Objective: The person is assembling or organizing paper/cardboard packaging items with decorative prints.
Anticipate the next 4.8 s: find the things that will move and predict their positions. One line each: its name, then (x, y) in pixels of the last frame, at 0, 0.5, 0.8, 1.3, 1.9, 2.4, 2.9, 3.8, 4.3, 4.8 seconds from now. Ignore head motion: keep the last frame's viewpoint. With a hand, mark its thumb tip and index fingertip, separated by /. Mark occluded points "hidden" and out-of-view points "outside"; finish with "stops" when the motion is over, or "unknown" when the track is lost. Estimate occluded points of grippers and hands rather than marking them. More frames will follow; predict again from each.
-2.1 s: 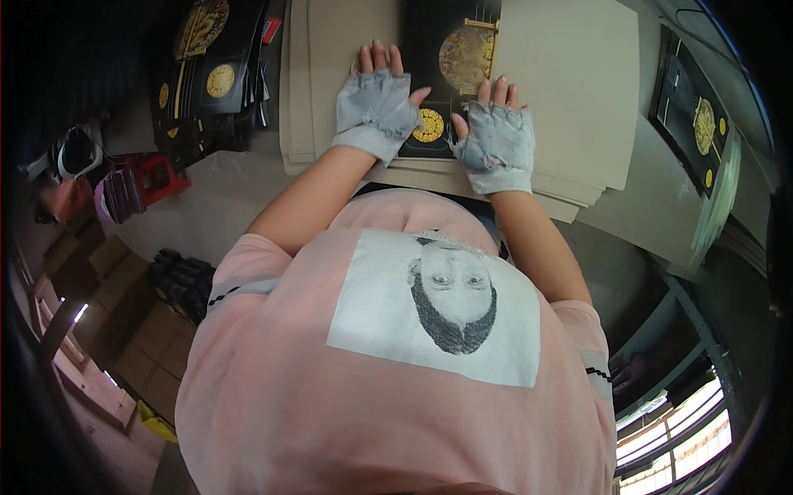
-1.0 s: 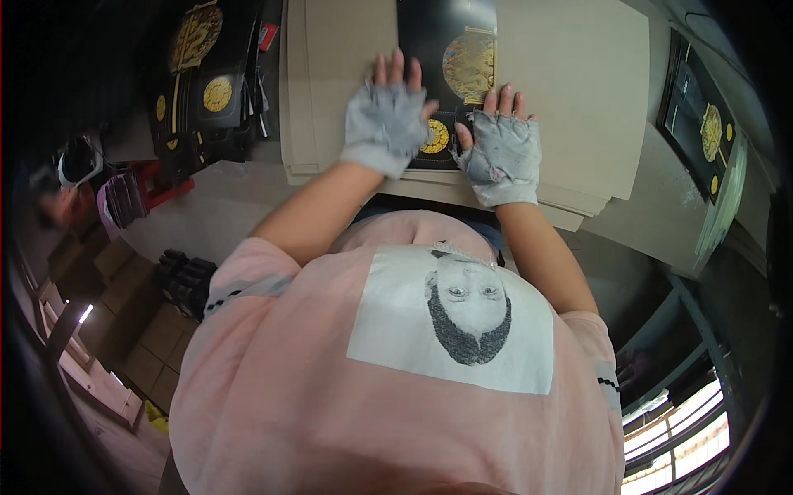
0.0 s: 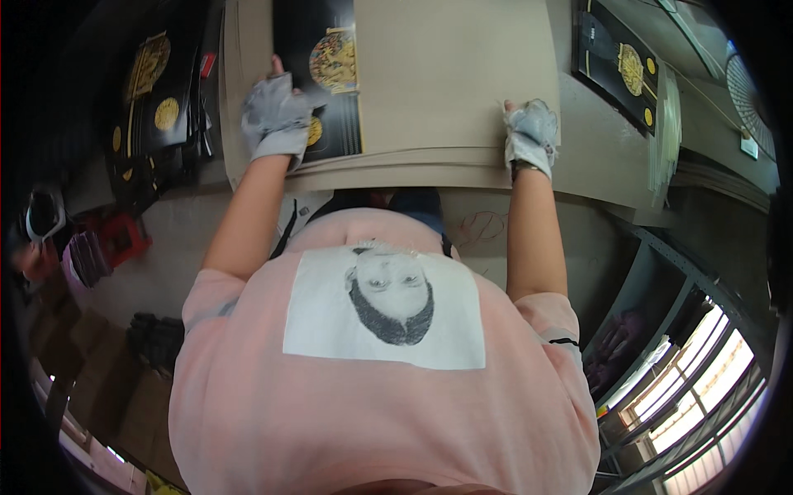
black and gold printed cardboard sheet: (403, 62) (402, 63) (404, 61) (373, 63) (366, 64) stops
left hand: (294, 90)/(278, 59) (323, 87)/(305, 61) stops
right hand: (510, 101)/(530, 105) (516, 101)/(542, 106) (525, 104)/(546, 104) (402, 107)/(421, 50) (386, 117)/(412, 44) (386, 130)/(387, 66) (387, 132)/(386, 69) (384, 128)/(388, 68) (387, 128)/(391, 73) (397, 108)/(400, 67)

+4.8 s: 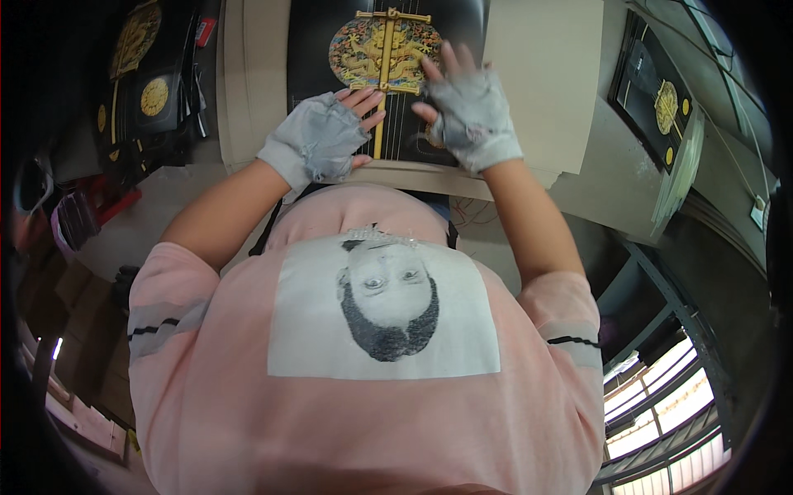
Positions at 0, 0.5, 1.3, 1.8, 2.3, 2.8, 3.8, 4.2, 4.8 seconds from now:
black and gold printed cardboard sheet: (388, 52) (387, 43) (392, 37) (391, 40) (388, 43) (389, 48) (385, 49) (367, 35) (137, 62)
left hand: (365, 158)/(377, 110) (358, 169)/(368, 123) (360, 170)/(369, 124) (359, 158)/(371, 110) (361, 153)/(375, 105) (365, 160)/(376, 113) (360, 157)/(378, 104) (367, 143)/(384, 98) (161, 121)/(161, 81)
right hand: (418, 106)/(429, 60) outside outside (403, 114)/(418, 50) (397, 166)/(418, 115) outside (460, 119)/(490, 107) (452, 98)/(463, 76) (462, 78)/(491, 54)

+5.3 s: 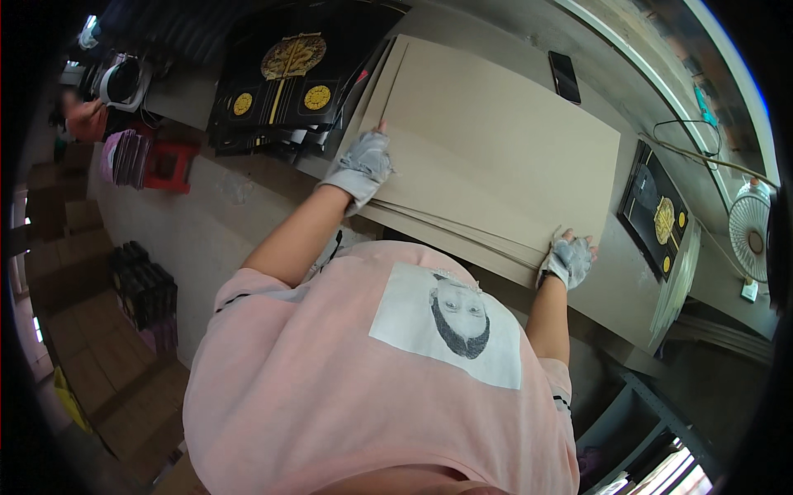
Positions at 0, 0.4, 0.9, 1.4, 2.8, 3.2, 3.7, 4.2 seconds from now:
black and gold printed cardboard sheet: (498, 146) (508, 156) (523, 156) (518, 170) (522, 186) (519, 177) (520, 158) (523, 149)
left hand: (384, 147)/(386, 118) (396, 111)/(392, 91) (504, 159)/(505, 113) (502, 161)/(501, 120) (458, 220)/(476, 186) (449, 206)/(460, 171) (446, 200)/(445, 158) (488, 76)/(476, 46)
right hand: (567, 234)/(590, 240) (474, 202)/(497, 175) (501, 188)/(500, 185) (486, 190)/(494, 183) (488, 188)/(493, 181) (473, 186)/(499, 166) (473, 190)/(501, 171) (470, 200)/(499, 179)

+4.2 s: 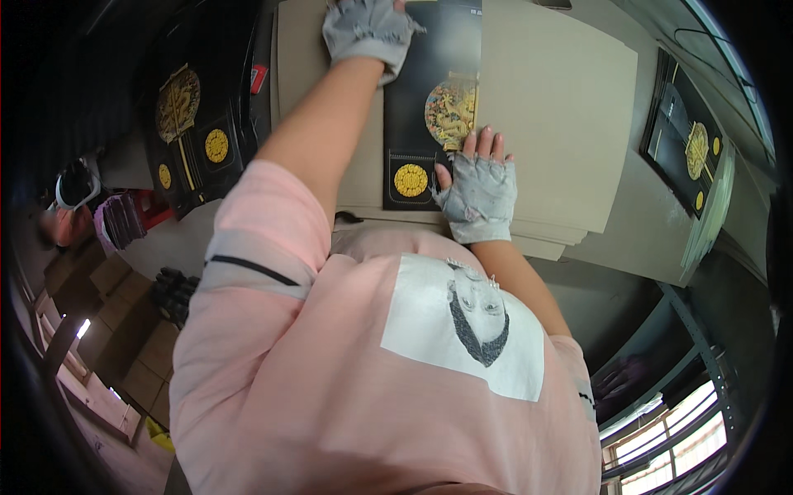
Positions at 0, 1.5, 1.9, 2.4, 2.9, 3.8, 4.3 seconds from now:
black and gold printed cardboard sheet: (486, 111) (474, 105) (460, 102) (467, 106) (432, 112) (421, 109) (420, 108)
left hand: (413, 1)/outside (363, 83)/(356, 77) (348, 121)/(336, 82) (377, 121)/(369, 87) (380, 125)/(369, 91) (381, 133)/(368, 103) (379, 132)/(366, 101)
right hand: (441, 170)/(472, 133) (467, 155)/(500, 128) (571, 166)/(592, 168) (570, 182)/(591, 171) (446, 181)/(464, 135) (433, 174)/(453, 121) (427, 174)/(447, 121)

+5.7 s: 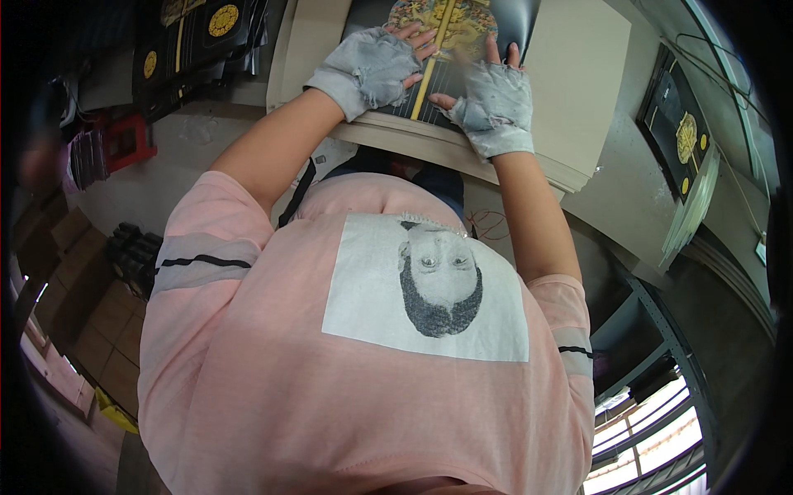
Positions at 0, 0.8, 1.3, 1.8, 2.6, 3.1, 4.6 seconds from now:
left hand: (411, 75)/(431, 45) (418, 107)/(426, 60) (415, 118)/(421, 70) (414, 107)/(419, 61) (420, 103)/(428, 54) (418, 109)/(421, 63) outside
right hand: (436, 97)/(459, 47) (466, 61)/(478, 22) outside (475, 16)/outside (453, 111)/(474, 75) outside outside

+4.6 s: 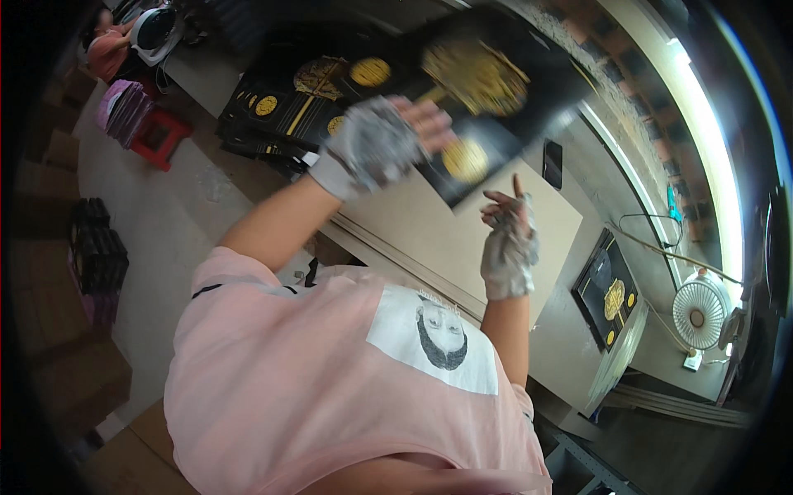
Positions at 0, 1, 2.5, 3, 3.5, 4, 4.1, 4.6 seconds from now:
black and gold printed cardboard sheet: (471, 80) (343, 69) stops
black and gold printed cardboard sheet: (456, 233) (475, 208) (483, 212) (482, 209) (493, 217) (489, 228) (487, 228) (481, 221)
left hand: (398, 140)/(433, 128) (391, 183)/(381, 145) (443, 201)/(439, 162) (444, 185)/(440, 156) (447, 199)/(467, 174) (457, 212)/(474, 191) (454, 213)/(472, 191) (471, 198)/(476, 164)

